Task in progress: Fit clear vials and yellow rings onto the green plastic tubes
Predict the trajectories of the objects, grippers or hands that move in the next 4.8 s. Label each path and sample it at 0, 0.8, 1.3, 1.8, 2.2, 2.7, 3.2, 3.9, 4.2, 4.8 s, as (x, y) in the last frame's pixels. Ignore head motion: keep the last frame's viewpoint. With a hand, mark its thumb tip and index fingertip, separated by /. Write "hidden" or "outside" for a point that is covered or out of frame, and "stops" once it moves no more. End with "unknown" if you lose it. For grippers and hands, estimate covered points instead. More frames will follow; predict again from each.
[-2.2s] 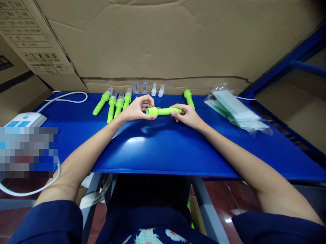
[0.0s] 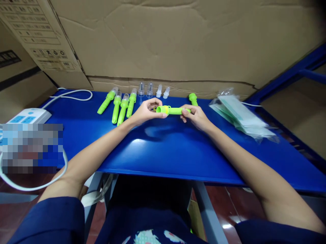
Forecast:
green plastic tube: (173, 110) (170, 111) (171, 111) (171, 109) (174, 106) (171, 110) (172, 111) (176, 98) (170, 108) (170, 110)
yellow ring: (166, 110) (161, 110) (161, 110) (161, 108) (161, 106) (158, 106) (155, 107) (158, 109) stops
left hand: (167, 117)/(160, 108) (160, 116)/(156, 107) (160, 116)/(161, 107) (162, 112)/(163, 105) (164, 110)/(163, 103) (163, 118)/(158, 110) (167, 106)/(160, 111) (147, 84)/(148, 92) (166, 113)/(164, 106) (156, 114)/(160, 108)
right hand: (180, 110)/(180, 114) (176, 111)/(175, 113) (176, 112)/(175, 113) (178, 111)/(177, 110) (179, 109)/(179, 109) (176, 111)/(176, 110) (179, 111)/(176, 112) (187, 99)/(188, 107) (177, 106)/(182, 113) (175, 108)/(183, 117)

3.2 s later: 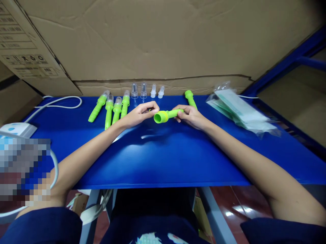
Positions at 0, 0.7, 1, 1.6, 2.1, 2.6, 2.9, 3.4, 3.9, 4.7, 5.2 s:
green plastic tube: (169, 115) (171, 99) (166, 111) (166, 113) (166, 114) (163, 113) (164, 112) (177, 101) (189, 102) (185, 103) (183, 104)
green plastic tube: (109, 113) (109, 113) (109, 113) (109, 113) (109, 113) (109, 113) (109, 113) (109, 113) (109, 113) (106, 119) (104, 122)
green plastic tube with clear cap: (117, 111) (117, 111) (117, 111) (117, 111) (117, 111) (117, 111) (117, 111) (117, 111) (117, 111) (113, 129) (115, 124)
yellow ring: hidden hidden (155, 110) (154, 112) (151, 109) (150, 104) (148, 103) (150, 104) (148, 107) stops
left hand: (162, 111)/(156, 115) (138, 87)/(140, 95) (162, 117)/(159, 108) (152, 117)/(156, 111) (148, 114)/(155, 103) (149, 108)/(147, 109) (146, 104)/(147, 103) (145, 106)/(146, 107) (146, 110)/(146, 113) (131, 104)/(126, 106) (120, 105)/(113, 101)
right hand: (176, 113)/(172, 114) (183, 100)/(185, 108) (173, 108)/(179, 115) (171, 111)/(181, 118) (165, 118)/(166, 123) (162, 118)/(161, 122) (164, 117)/(163, 118) (181, 107)/(178, 104) (188, 104)/(191, 99) (183, 108)/(182, 105) (129, 112)/(125, 109)

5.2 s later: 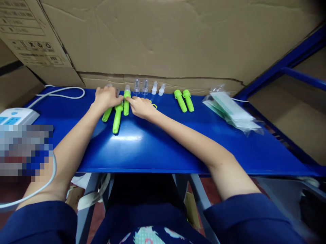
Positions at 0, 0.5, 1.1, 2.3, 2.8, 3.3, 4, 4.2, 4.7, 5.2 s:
green plastic tube: (126, 103) (134, 114) (157, 108) (175, 101) (187, 91) (187, 92) (182, 96) (182, 96) (171, 103) (169, 104)
green plastic tube: (107, 113) (108, 110) (109, 104) stops
green plastic tube with clear cap: (118, 116) (116, 110) (117, 103) stops
yellow ring: (148, 102) (148, 102) (148, 102) (148, 102) (148, 102) (148, 102) (148, 102) (148, 103) (147, 106) (141, 100)
clear vial: (127, 88) (132, 98) (142, 106) (146, 108) (153, 92) (158, 76) (144, 86) stops
left hand: (123, 98)/(116, 94) (122, 106)/(113, 104) (148, 111)/(142, 104) (151, 108)/(144, 113) (157, 95)/(154, 90) (160, 83)/(159, 70) (149, 96)/(148, 94) (147, 103)/(147, 104) (151, 99)/(148, 99) (149, 99)/(140, 106)
right hand: (132, 105)/(127, 102) (130, 122)/(130, 115) (165, 106)/(166, 110) (181, 97)/(181, 97) (197, 86)/(195, 89) (196, 85)/(194, 90) (189, 90)/(189, 93) (189, 91)/(188, 94) (179, 97)/(178, 100) (178, 99)/(176, 102)

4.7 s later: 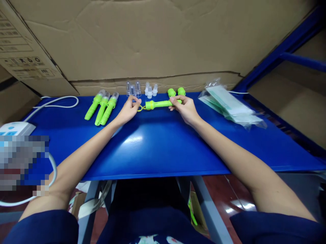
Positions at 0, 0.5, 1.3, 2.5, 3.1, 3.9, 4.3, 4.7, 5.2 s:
green plastic tube: (162, 104) (158, 106) (158, 108) (163, 109) (153, 115) (151, 114) (153, 112) (174, 89) (170, 102)
yellow ring: (140, 108) (132, 104) (137, 102) (145, 107) (139, 107) (141, 103) (140, 104) (136, 101) (135, 105)
left hand: (143, 102)/(140, 102) (141, 102)/(132, 110) (149, 111)/(137, 105) (150, 112)/(148, 105) (142, 113)/(142, 102) (139, 107)/(138, 110) (137, 107)/(135, 108) (133, 100)/(132, 103) (140, 105)/(139, 106)
right hand: (170, 97)/(170, 100) (168, 100)/(168, 102) (166, 101)/(167, 103) (166, 98)/(168, 104) (153, 119)/(154, 114) (154, 119)/(150, 115) (155, 117)/(152, 117) (179, 95)/(175, 95) (167, 106)/(171, 103)

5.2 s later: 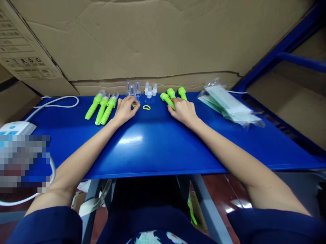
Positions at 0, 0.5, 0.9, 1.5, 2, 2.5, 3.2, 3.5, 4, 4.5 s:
green plastic tube: (169, 102) (158, 101) (158, 101) (158, 101) (158, 101) (163, 99) (160, 101) stops
green plastic tube: (102, 110) (102, 110) (102, 110) (101, 100) (125, 103) (137, 107) (152, 104) (154, 105) (158, 107) (160, 102)
yellow ring: (147, 107) (147, 107) (138, 106) stops
yellow ring: (135, 105) (144, 108) (137, 104) stops
clear vial: (107, 96) (107, 96) (107, 96) (117, 86) (126, 77) (118, 93) (129, 103) (132, 108) (135, 111) (135, 110)
left hand: (139, 105)/(139, 106) (146, 106)/(147, 108) (135, 101)/(136, 99) (118, 104)/(116, 102) (125, 88)/(126, 91) (128, 93)/(127, 97) (142, 108)/(134, 93) (141, 112)/(133, 111) (143, 112)/(133, 117) (141, 109)/(135, 117)
right hand: (166, 106)/(170, 103) (156, 111)/(155, 103) (136, 104)/(140, 107) (139, 100)/(139, 105) (119, 106)/(124, 117) (162, 103)/(160, 99) (161, 100)/(163, 110) (160, 108)/(159, 104) (163, 101)/(166, 99) (167, 101)/(171, 94)

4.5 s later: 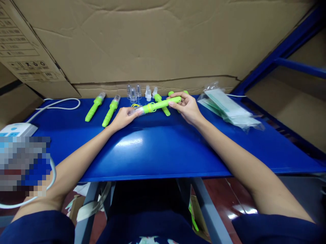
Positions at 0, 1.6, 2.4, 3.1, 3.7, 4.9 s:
green plastic tube: (161, 104) (184, 121) (182, 109) (180, 111) (171, 106) (157, 109)
clear vial: (135, 112) (147, 98) (144, 84) (129, 92) (127, 92) (125, 96)
left hand: (142, 111)/(135, 119) (150, 102)/(149, 97) (147, 91)/(147, 81) (142, 93)/(139, 90) (142, 94)/(137, 86) (148, 113)/(148, 114)
right hand: (168, 104)/(171, 97) (168, 108)/(171, 102) (169, 100)/(170, 96) (171, 99)/(168, 95) (169, 87)/(168, 88) (162, 96)/(163, 103)

